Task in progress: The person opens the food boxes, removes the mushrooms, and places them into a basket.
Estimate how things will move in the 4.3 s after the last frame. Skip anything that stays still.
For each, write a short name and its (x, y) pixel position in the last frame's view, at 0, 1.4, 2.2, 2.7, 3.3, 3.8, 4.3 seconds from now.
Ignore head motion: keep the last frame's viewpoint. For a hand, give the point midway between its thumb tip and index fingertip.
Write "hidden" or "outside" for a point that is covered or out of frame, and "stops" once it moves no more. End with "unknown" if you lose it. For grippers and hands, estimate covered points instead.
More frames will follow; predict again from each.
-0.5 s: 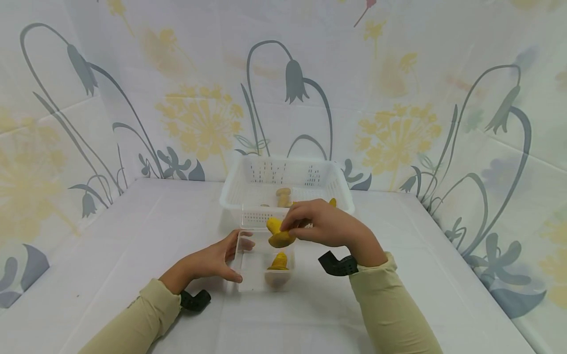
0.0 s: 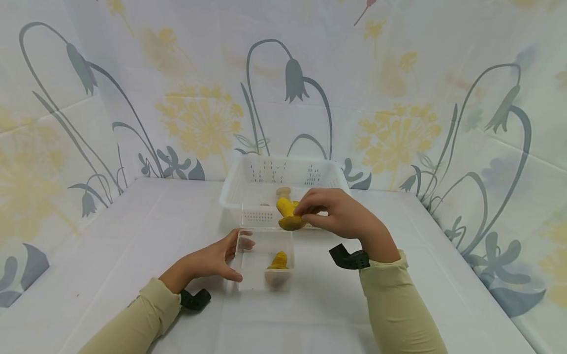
yellow mushroom with brown cap: (288, 214) (314, 187) (321, 193) (321, 200) stops
right hand: (302, 217) (327, 192) (332, 197) (332, 201) (330, 201) (322, 202) (314, 206)

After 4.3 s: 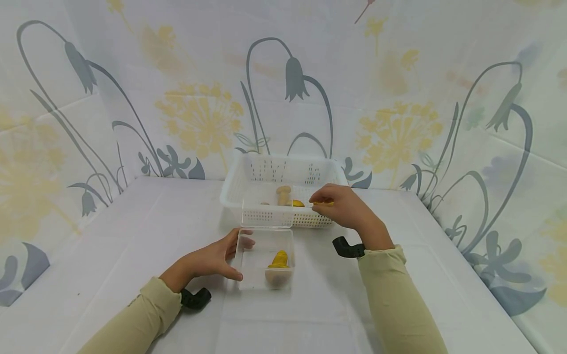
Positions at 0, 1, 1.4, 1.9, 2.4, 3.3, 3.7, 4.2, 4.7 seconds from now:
right hand: (314, 206) (294, 220) (287, 227) (280, 236) (276, 245) (270, 262) (272, 264) stops

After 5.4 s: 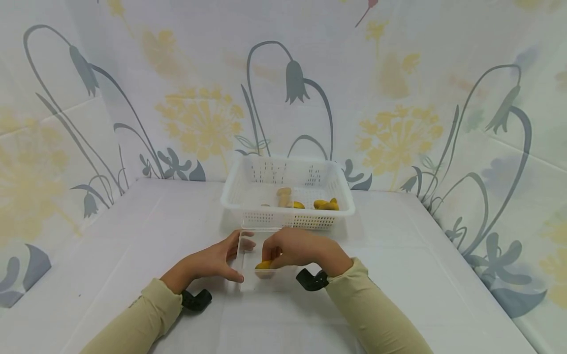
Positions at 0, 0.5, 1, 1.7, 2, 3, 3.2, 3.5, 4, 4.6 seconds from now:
yellow mushroom with brown cap: (266, 265) (262, 263) (265, 258) (273, 238) (280, 228) (300, 201) (303, 197) (307, 193) (309, 192) (304, 199)
right hand: (271, 266) (267, 261) (267, 259) (279, 245) (286, 237) (308, 209) (310, 205) (313, 199) (315, 196) (309, 199)

